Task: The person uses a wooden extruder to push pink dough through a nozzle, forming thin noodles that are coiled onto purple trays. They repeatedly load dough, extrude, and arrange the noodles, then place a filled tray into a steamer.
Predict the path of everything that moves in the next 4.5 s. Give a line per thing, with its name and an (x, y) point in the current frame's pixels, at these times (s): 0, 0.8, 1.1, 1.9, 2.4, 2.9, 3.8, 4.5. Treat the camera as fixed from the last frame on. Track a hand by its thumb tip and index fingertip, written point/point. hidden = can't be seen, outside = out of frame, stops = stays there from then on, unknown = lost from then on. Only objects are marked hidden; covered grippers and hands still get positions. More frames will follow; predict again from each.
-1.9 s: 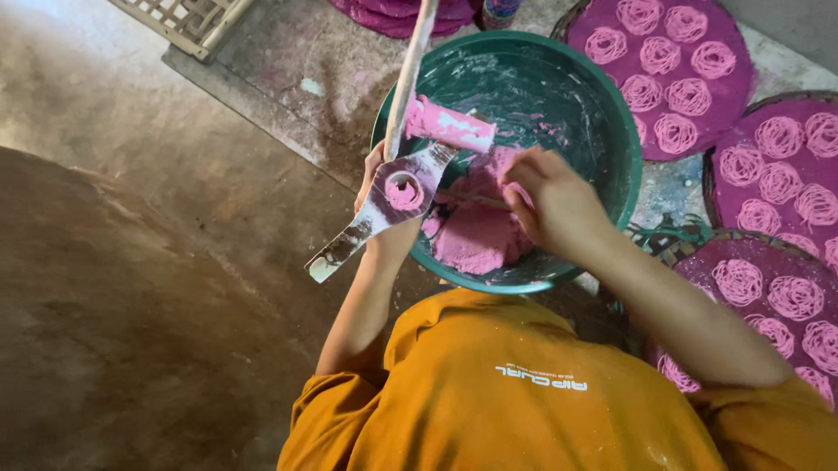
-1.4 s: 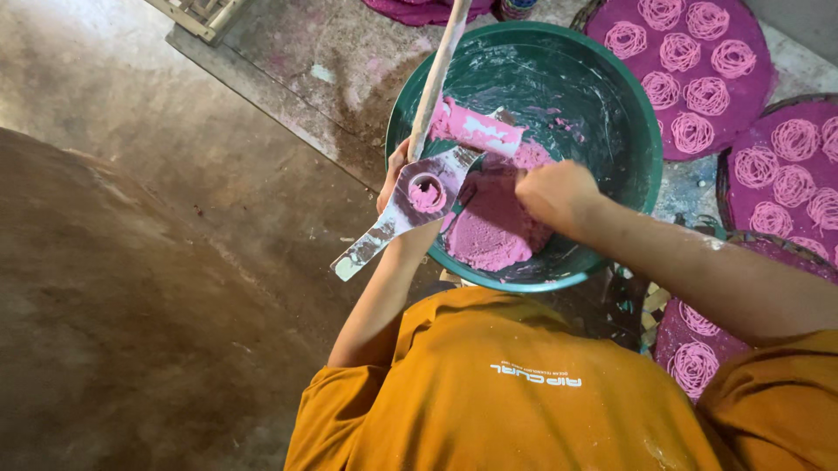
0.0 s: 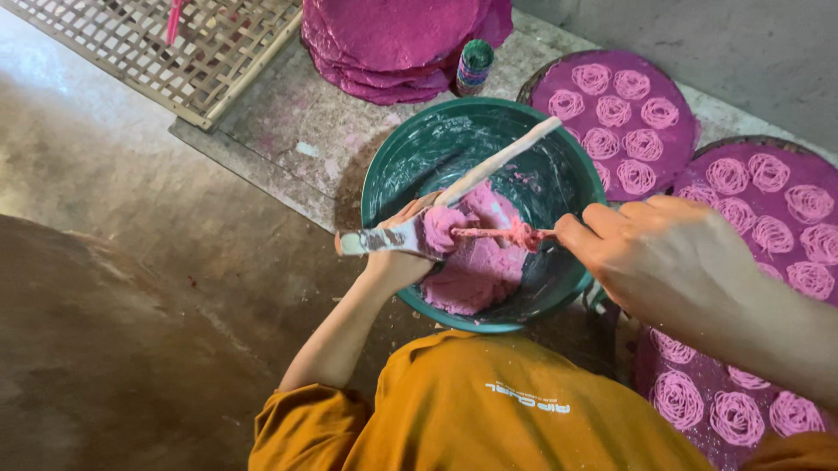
wooden extruder half with barrel and nozzle: (426, 234) (424, 229) (409, 220) (516, 223) outside outside hidden outside
wooden extruder half with plunger: (478, 177) (466, 165) (444, 123) (594, 167) outside outside hidden outside
flat dough spatula: (508, 234) (500, 241) (467, 222) (496, 246) (510, 258) stops
round purple liner sheet: (390, 24) (390, 24) (390, 24) (390, 24) (390, 24) (390, 24) (402, 14) outside
left hand: (457, 244)/(454, 208) (449, 223)/(444, 191) (426, 198)/(407, 159) (536, 258)/(536, 232) outside outside (445, 93)/(451, 74) (675, 82)/(686, 72)
right hand: (588, 261)/(567, 248) (567, 273)/(555, 254) (500, 264)/(493, 235) (638, 263)/(629, 204) outside outside outside outside

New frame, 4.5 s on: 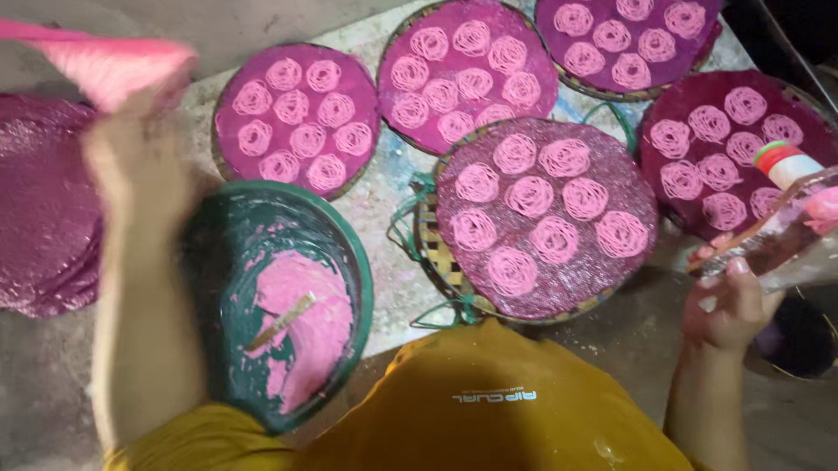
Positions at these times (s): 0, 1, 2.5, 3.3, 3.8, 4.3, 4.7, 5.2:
wooden extruder half with barrel and nozzle: (786, 203) (656, 213) (510, 231) (510, 254) (476, 217) (474, 200) (462, 183) (479, 198)
wooden extruder half with plunger: (818, 222) (713, 225) (544, 209) (533, 220) (495, 189) (493, 172) (489, 165) (500, 169)
round purple liner sheet: (111, 63) (530, 205) (542, 219) stops
left hand: (172, 127)/(177, 109) (584, 258)/(575, 200) (428, 182)/(470, 176) (397, 199)/(435, 176) (367, 172)/(398, 181) (366, 159)/(398, 164) (423, 171)/(462, 174) (377, 141)/(415, 137)
right hand: (731, 273)/(762, 238) (726, 292)/(673, 269) (588, 231)/(595, 249) (575, 221)/(581, 260) (529, 197)/(549, 216) (527, 183)/(546, 195) (527, 176)/(534, 191) (545, 168)/(561, 207)

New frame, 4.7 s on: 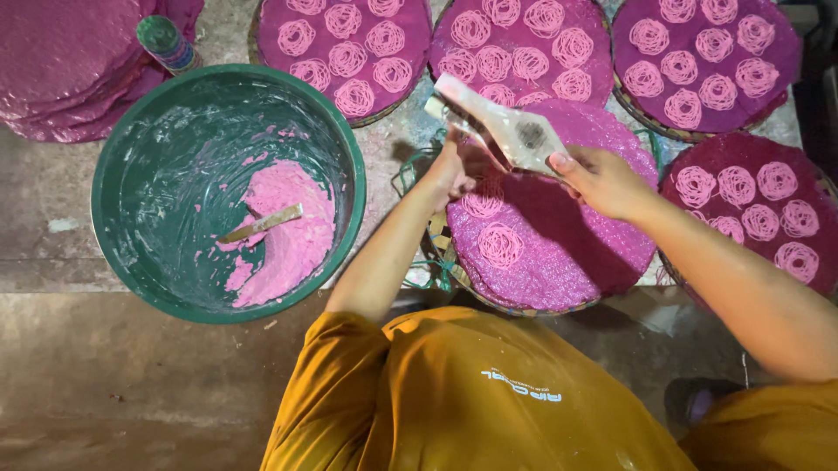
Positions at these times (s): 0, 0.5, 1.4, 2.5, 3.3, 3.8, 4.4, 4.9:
wooden extruder half with barrel and nozzle: (491, 147) (503, 165) (513, 129) (464, 117) (146, 264) (149, 271) (168, 272) (157, 248)
wooden extruder half with plunger: (524, 136) (534, 142) (538, 111) (510, 103) (287, 231) (133, 188) (143, 197) (138, 166)
flat dough spatula: (262, 224) (262, 224) (262, 224) (262, 224) (262, 224) (254, 222) (297, 231) (278, 227)
left hand: (455, 126)/(491, 144) (424, 72)/(463, 80) (443, 45)/(464, 66) (486, 158)/(495, 107) (167, 284)/(220, 288) (181, 245)/(158, 234) (190, 242)/(163, 233) (176, 231)/(137, 207)
right hand: (557, 158)/(558, 178) (576, 156)/(577, 202) (569, 129)/(573, 146) (548, 171)/(564, 141) (344, 189)/(329, 179) (296, 206)/(291, 195) (330, 221)/(316, 220) (329, 208)/(322, 205)

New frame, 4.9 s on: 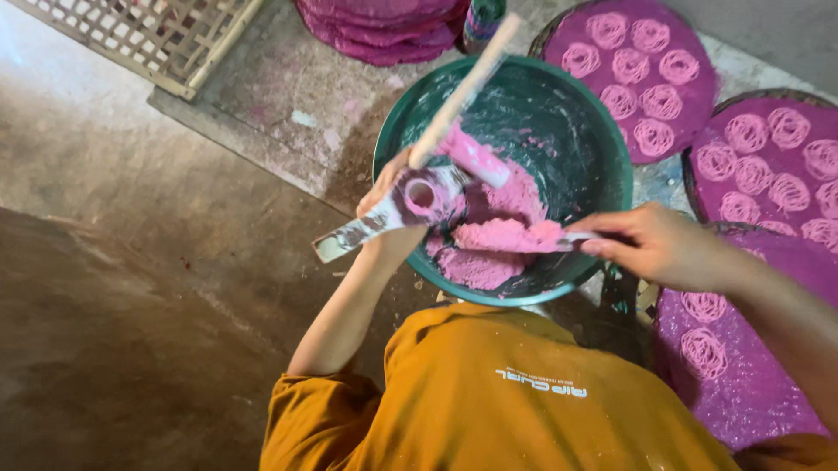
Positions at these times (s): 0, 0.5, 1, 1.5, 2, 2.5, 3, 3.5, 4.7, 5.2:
wooden extruder half with barrel and nozzle: (416, 199) (453, 220) (444, 203) (422, 157) (425, 179) (424, 196) (415, 183) (377, 130) (774, 348) outside
wooden extruder half with plunger: (452, 124) (540, 185) (514, 141) (451, 63) (467, 75) (486, 128) (459, 117) (391, 51) outside outside
flat dough spatula: (530, 238) (507, 222) (509, 215) (502, 198) (519, 190) (520, 215) (524, 200) (481, 215) (510, 243) (510, 243)
round purple liner sheet: (759, 340) (759, 340) (759, 340) (759, 340) (759, 340) (759, 340) (759, 340) (759, 340) (759, 340) (714, 328)
round woven bamboo tray with green strings: (749, 340) (749, 340) (749, 340) (749, 340) (749, 340) (749, 340) (749, 340) (749, 340) (749, 340) (699, 323)
left hand: (439, 193)/(426, 157) (488, 232)/(491, 207) (481, 205)/(473, 161) (446, 154)/(435, 117) (445, 148)/(421, 106) (460, 208)/(456, 165) (452, 187)/(429, 137) (415, 142)/(389, 113) (769, 379)/(808, 352) (601, 282)/(602, 245)
right hand: (587, 248)/(567, 236) (545, 250)/(529, 233) (568, 229)/(550, 210) (557, 227)/(537, 190) (563, 207)/(548, 186) (601, 236)/(575, 214) (578, 221)/(570, 205) (526, 236)/(507, 212) outside/(808, 417) outside/(833, 451)

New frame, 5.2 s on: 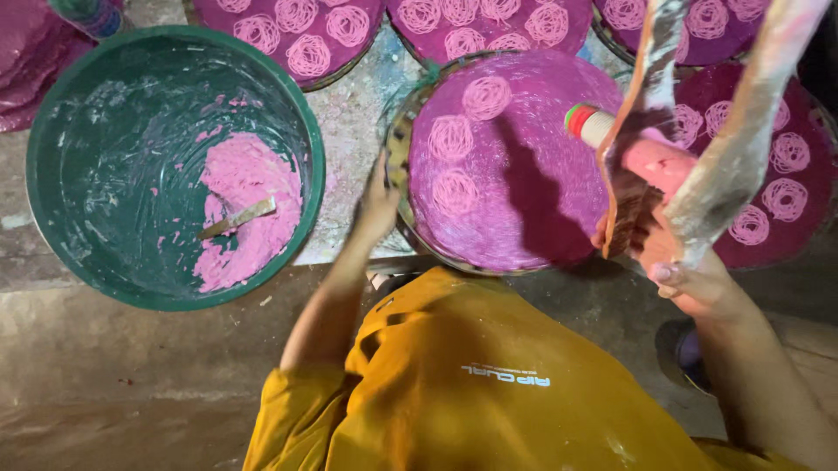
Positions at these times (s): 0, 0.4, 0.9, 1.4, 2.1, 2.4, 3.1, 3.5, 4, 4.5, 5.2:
wooden extruder half with barrel and nozzle: (628, 147) (503, 205) (502, 214) (502, 199) (503, 189) (505, 168) (517, 162) (525, 150) (525, 137) (545, 114) (545, 118)
wooden extruder half with plunger: (717, 177) (585, 187) (567, 186) (553, 179) (552, 177) (560, 164) (560, 140) (561, 129) (567, 118) (588, 114) (582, 105)
left hand: (402, 182)/(385, 148) (406, 105)/(443, 76) (431, 129)/(460, 95) (428, 104)/(453, 91) (464, 117)/(491, 127) (462, 189)/(467, 169) (432, 47)/(464, 57) (441, 41)/(469, 51) (451, 30)/(489, 34) (481, 129)/(486, 107) (484, 5)/(508, 27)
right hand: (645, 266)/(621, 210) (627, 246)/(548, 244) (614, 221)/(570, 247) (593, 213)/(574, 259) (593, 212)/(573, 242) (593, 201)/(565, 219) (601, 173)/(582, 222) (599, 161)/(591, 212) (603, 153)/(596, 192) (616, 148)/(600, 178) (619, 133)/(610, 179)

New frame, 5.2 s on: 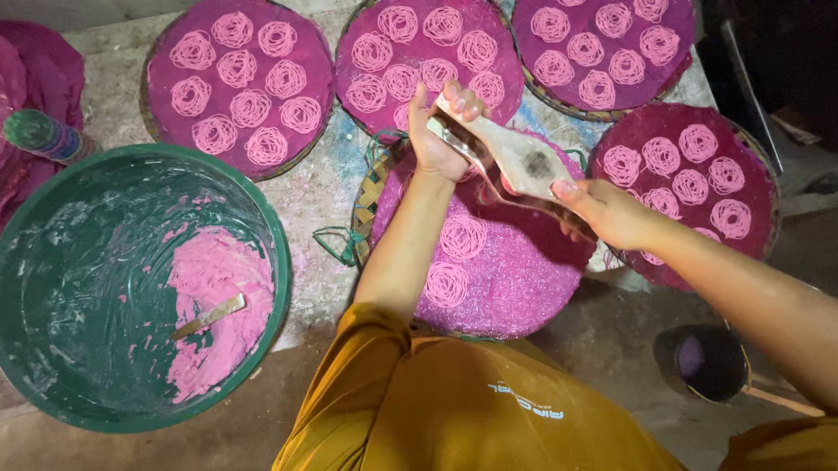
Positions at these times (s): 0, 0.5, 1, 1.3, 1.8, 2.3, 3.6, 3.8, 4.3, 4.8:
wooden extruder half with barrel and nozzle: (498, 177) (507, 171) (514, 152) (539, 123) (545, 153) (550, 130) (533, 90) (404, 244) (186, 427) (115, 364)
wooden extruder half with plunger: (529, 162) (537, 153) (551, 141) (570, 122) (573, 138) (577, 120) (579, 95) (445, 221) (240, 454) (70, 312)
left hand: (423, 87)/(448, 104) (435, 81)/(456, 95) (473, 106)/(505, 139) (481, 145)/(479, 132) (462, 51)/(497, 71) (470, 41)/(495, 69) (507, 152)/(507, 109) (481, 251)/(480, 241) (206, 451)/(230, 396) (137, 384)/(162, 357)
right hand: (567, 183)/(569, 222) (575, 170)/(582, 212) (582, 167)/(585, 194) (598, 157)/(593, 181) (609, 157)/(610, 202) (607, 143)/(608, 167) (598, 152)/(594, 146) (516, 262)/(527, 184) (269, 426)/(292, 384) (122, 249)/(59, 247)

